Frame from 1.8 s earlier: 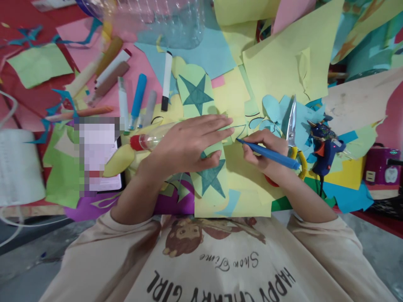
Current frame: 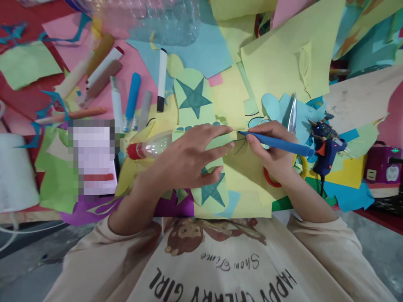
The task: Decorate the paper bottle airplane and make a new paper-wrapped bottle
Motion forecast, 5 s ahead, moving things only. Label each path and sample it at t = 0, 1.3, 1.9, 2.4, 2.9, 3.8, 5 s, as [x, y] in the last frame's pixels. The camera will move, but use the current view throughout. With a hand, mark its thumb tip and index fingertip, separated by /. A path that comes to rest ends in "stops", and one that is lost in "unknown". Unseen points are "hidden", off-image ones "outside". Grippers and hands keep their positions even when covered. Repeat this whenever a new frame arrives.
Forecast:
blue marker pen: [277, 143] [273, 147] [272, 151] [270, 153] [266, 157] [278, 138] [278, 146]
left hand: [218, 161]/[237, 149] [217, 161]/[230, 149] [216, 160]/[228, 150] [219, 159]/[227, 149] [218, 159]/[226, 149] [215, 157]/[233, 148] [218, 153]/[229, 146]
right hand: [246, 138]/[247, 137] [241, 142]/[243, 147] [240, 145]/[244, 153] [238, 148]/[243, 154] [239, 150]/[245, 157] [247, 131]/[248, 133] [248, 138]/[250, 143]

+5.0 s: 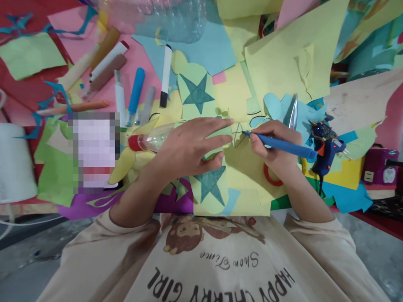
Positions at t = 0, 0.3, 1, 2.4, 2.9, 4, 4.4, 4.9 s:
blue marker pen: [280, 144] [280, 145] [282, 148] [268, 146] [271, 147] [280, 146] [289, 145] [286, 143]
plastic bottle airplane with star-decorated paper wings: [188, 138] [188, 137] [188, 137] [188, 137] [188, 137] [188, 137] [188, 137] [190, 146]
left hand: [219, 150]/[231, 143] [220, 149]/[231, 143] [220, 148]/[230, 142] [218, 150]/[231, 145] [218, 149]/[231, 145] [218, 149]/[231, 145] [219, 149]/[230, 144] [219, 154]/[229, 152]
right hand: [250, 135]/[252, 140] [250, 136]/[253, 143] [249, 139]/[257, 150] [241, 140]/[239, 140] [242, 141]/[241, 146] [249, 142]/[253, 149] [253, 140]/[259, 150] [254, 134]/[255, 135]

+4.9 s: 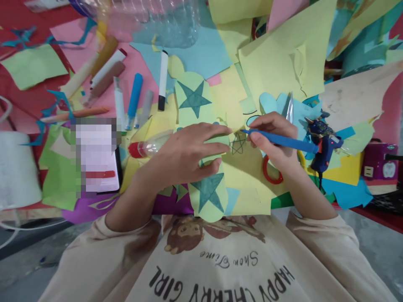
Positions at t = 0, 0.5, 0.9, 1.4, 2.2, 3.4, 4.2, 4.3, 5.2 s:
blue marker pen: [281, 140] [274, 146] [273, 145] [272, 150] [272, 148] [272, 146] stops
right hand: [249, 133]/[251, 134] [245, 137]/[245, 140] [244, 136]/[245, 139] [243, 141]/[244, 148] [243, 140]/[243, 145] [243, 137]/[244, 138] [245, 138]/[245, 143] [244, 139]/[246, 146] [245, 137]/[247, 143]

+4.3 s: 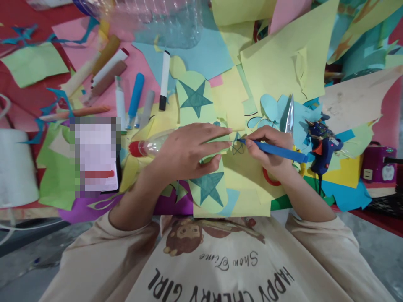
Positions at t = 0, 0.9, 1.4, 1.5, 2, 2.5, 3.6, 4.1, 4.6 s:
blue marker pen: [275, 149] [276, 148] [276, 149] [276, 150] [273, 146] [271, 147] [265, 146] stops
plastic bottle airplane with star-decorated paper wings: [188, 146] [188, 146] [188, 146] [188, 146] [188, 146] [186, 136] stops
left hand: [216, 152]/[230, 148] [216, 152]/[230, 148] [215, 152]/[231, 148] [215, 152]/[231, 149] [215, 152]/[230, 148] [218, 135]/[226, 134] [216, 143]/[226, 143] stops
right hand: [245, 140]/[247, 148] [246, 138]/[248, 145] [247, 139]/[250, 148] [247, 139]/[250, 149] [244, 136]/[244, 140] [244, 138]/[243, 133] [239, 137]/[239, 138] stops

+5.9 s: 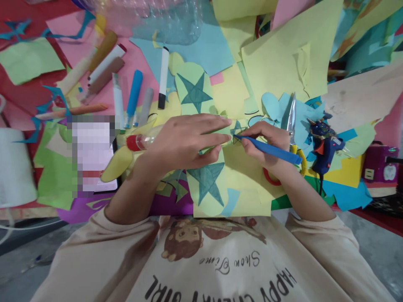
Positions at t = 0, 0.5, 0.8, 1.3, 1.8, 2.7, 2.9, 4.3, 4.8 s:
blue marker pen: [269, 148] [270, 148] [269, 147] [270, 148] [267, 153] [270, 149] [266, 154] [272, 150] [266, 157]

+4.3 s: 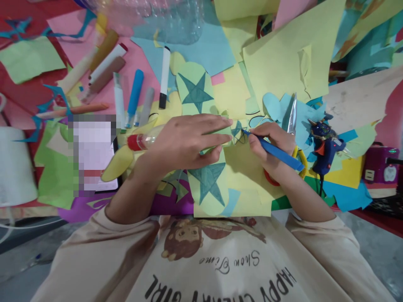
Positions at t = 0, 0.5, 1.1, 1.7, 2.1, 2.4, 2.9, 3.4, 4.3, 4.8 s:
blue marker pen: [273, 150] [267, 157] [270, 154] [266, 158] [273, 152] [269, 157] [273, 153] [269, 157] [273, 155] [268, 159]
right hand: [250, 136]/[250, 142] [243, 143]/[243, 149] [246, 140]/[246, 146] [241, 144]/[242, 150] [250, 138]/[251, 144] [245, 142]/[246, 149] [250, 138]/[252, 146] [245, 142]/[247, 149] [250, 139]/[252, 148] [244, 143]/[245, 152]

